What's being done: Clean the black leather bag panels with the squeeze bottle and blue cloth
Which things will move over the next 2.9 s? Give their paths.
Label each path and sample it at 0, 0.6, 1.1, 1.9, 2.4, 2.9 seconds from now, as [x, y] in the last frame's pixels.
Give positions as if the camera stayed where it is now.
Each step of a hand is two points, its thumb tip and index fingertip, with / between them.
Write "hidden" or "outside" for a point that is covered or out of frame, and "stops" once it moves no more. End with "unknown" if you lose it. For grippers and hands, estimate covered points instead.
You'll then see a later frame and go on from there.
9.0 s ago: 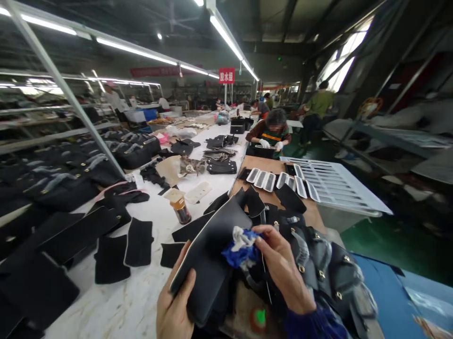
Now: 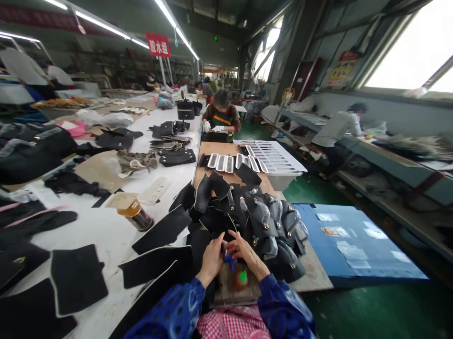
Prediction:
left hand: [225, 252]/[225, 236] [221, 248]/[222, 238] [225, 240]/[222, 244] [222, 221]/[237, 212] [256, 240]/[256, 223] [198, 200]/[209, 184]
right hand: [237, 231]/[229, 231] [301, 216]/[277, 204] [295, 221]/[272, 208] [241, 211]/[238, 210] [259, 201]/[252, 214] [197, 246]/[200, 210]

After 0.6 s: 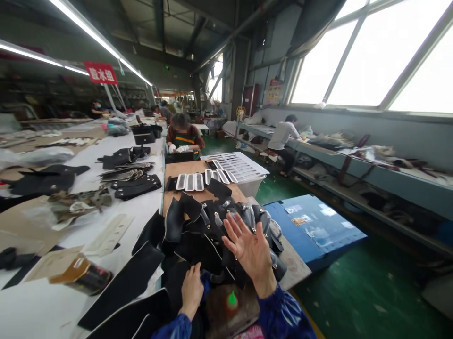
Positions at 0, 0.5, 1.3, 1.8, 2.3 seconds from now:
left hand: [200, 276]/[200, 265] [202, 266]/[200, 272] [183, 248]/[198, 234] [221, 256]/[221, 238] [149, 235]/[164, 213]
right hand: [257, 219]/[236, 215] [253, 225]/[231, 220] [197, 233]/[197, 232] [218, 216]/[213, 232] [152, 289]/[151, 246]

